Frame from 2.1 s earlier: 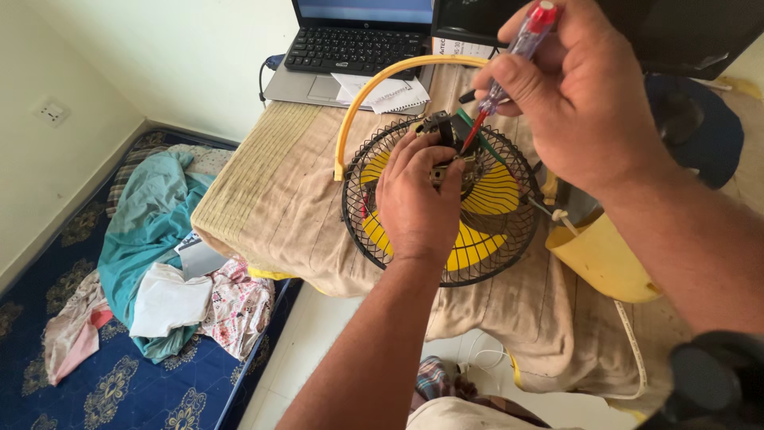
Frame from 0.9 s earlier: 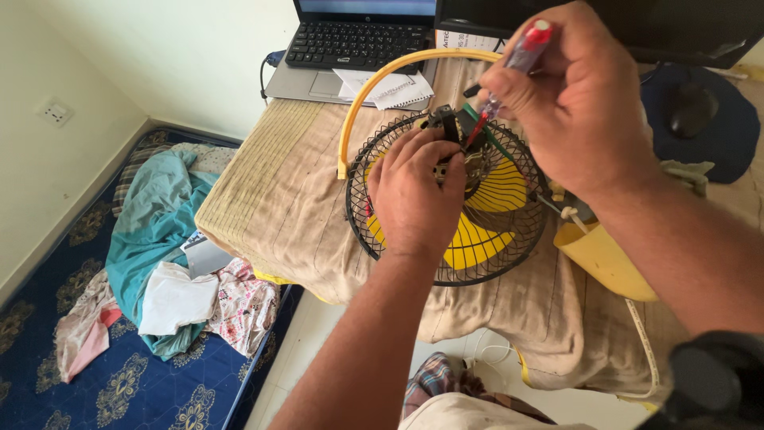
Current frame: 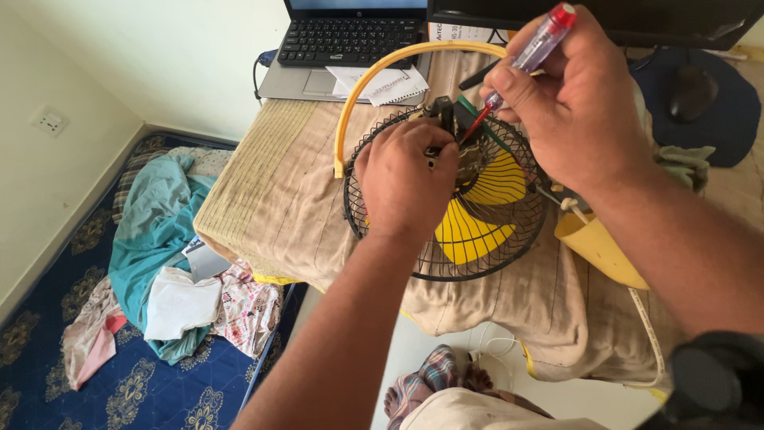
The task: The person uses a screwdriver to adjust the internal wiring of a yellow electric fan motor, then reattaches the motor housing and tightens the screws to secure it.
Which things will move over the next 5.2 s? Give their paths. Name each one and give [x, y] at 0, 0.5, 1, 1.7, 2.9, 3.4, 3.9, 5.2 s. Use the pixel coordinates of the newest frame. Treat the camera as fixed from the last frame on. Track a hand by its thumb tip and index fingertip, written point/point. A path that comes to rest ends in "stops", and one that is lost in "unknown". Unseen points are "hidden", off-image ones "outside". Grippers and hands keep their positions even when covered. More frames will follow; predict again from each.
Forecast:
clear tester screwdriver with red cap: [513, 74] [508, 70] [504, 67] [495, 68] [503, 62] [500, 66] [483, 68] [490, 62]
left hand: [452, 148]/[447, 141] [449, 136]/[431, 117] [451, 115]/[443, 94] [444, 113]/[450, 77] [437, 120]/[450, 95] [438, 118]/[449, 92] stops
right hand: [502, 73]/[521, 58] [495, 69]/[512, 50] [485, 65]/[504, 45] [483, 55]/[501, 40] [489, 48]/[504, 37] [487, 46]/[502, 36] [472, 65]/[492, 45] [468, 49]/[489, 48]

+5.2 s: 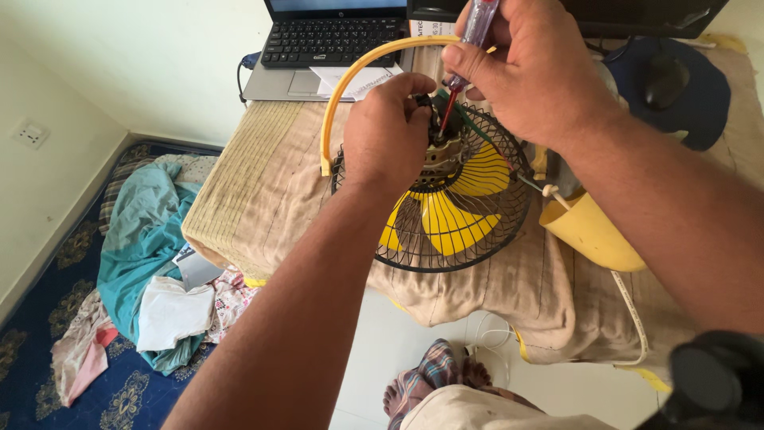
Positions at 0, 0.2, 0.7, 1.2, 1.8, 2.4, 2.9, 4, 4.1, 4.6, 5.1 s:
clear tester screwdriver with red cap: [464, 60] [466, 60] [467, 59] [456, 65] [445, 66] [460, 85] [536, 166] hidden hidden hidden hidden
right hand: [443, 47]/[463, 46] [451, 51]/[470, 43] [444, 59]/[468, 34] [445, 33]/outside [435, 28]/[433, 7] [465, 53]/[460, 19] [478, 134]/[471, 120] [448, 146]/[455, 131] [447, 147]/[453, 133] [460, 151]/[449, 138] [455, 150]/[450, 139]

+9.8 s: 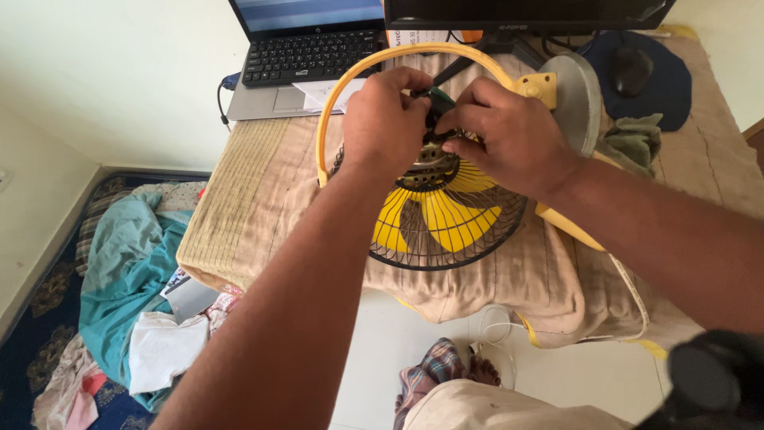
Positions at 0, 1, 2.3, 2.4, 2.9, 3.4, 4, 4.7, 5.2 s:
clear tester screwdriver with red cap: hidden hidden [519, 149] [522, 124] [456, 67] [454, 67] [439, 66] [438, 66] [430, 71]
left hand: [423, 104]/[426, 85] [423, 140]/[426, 90] [436, 146]/[428, 141] [437, 146]/[427, 140] [434, 148]/[423, 147] [434, 146]/[424, 144] stops
right hand: [448, 152]/[441, 130] [447, 146]/[447, 135] [478, 118]/[470, 98] [502, 85]/[484, 79] [442, 10]/[437, 3] [442, 9]/[446, 19] [433, 25]/[410, 14] [426, 42]/[413, 7] [423, 54]/[418, 10]

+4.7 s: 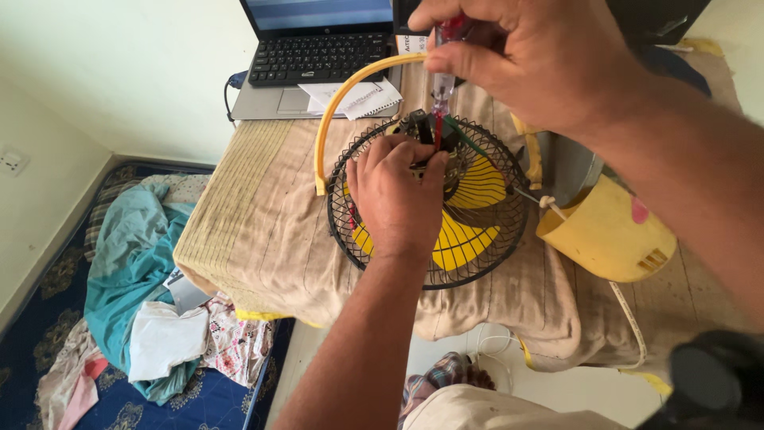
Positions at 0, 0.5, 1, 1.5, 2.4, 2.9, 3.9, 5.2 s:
clear tester screwdriver with red cap: [444, 84] [436, 88] [429, 91] [433, 96] [436, 99] [435, 96] [441, 99] [439, 104]
right hand: [432, 58]/[420, 21] [428, 69]/[426, 24] [424, 68]/[411, 31] [413, 67]/[415, 33] [417, 76]/[424, 40] [434, 86]/[431, 36] [435, 82]/[440, 40] [417, 72]/[430, 46]

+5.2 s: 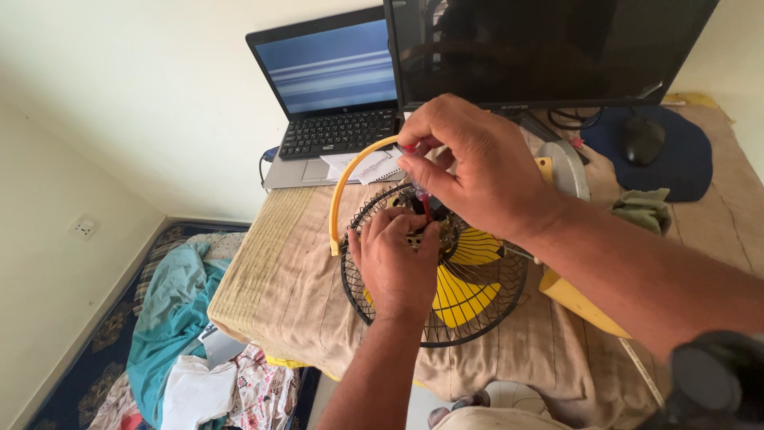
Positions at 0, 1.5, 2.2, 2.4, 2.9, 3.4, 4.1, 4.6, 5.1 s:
clear tester screwdriver with red cap: [419, 184] [417, 183] [414, 183] [418, 183] [419, 181] [417, 181] [415, 182] [411, 178] [426, 161]
right hand: [400, 158]/[407, 140] [402, 170]/[397, 135] [409, 177]/[406, 140] [402, 167]/[409, 135] [402, 173]/[411, 142] [413, 176]/[414, 145] [404, 173]/[381, 139] [404, 161]/[390, 144] [414, 152]/[406, 139]

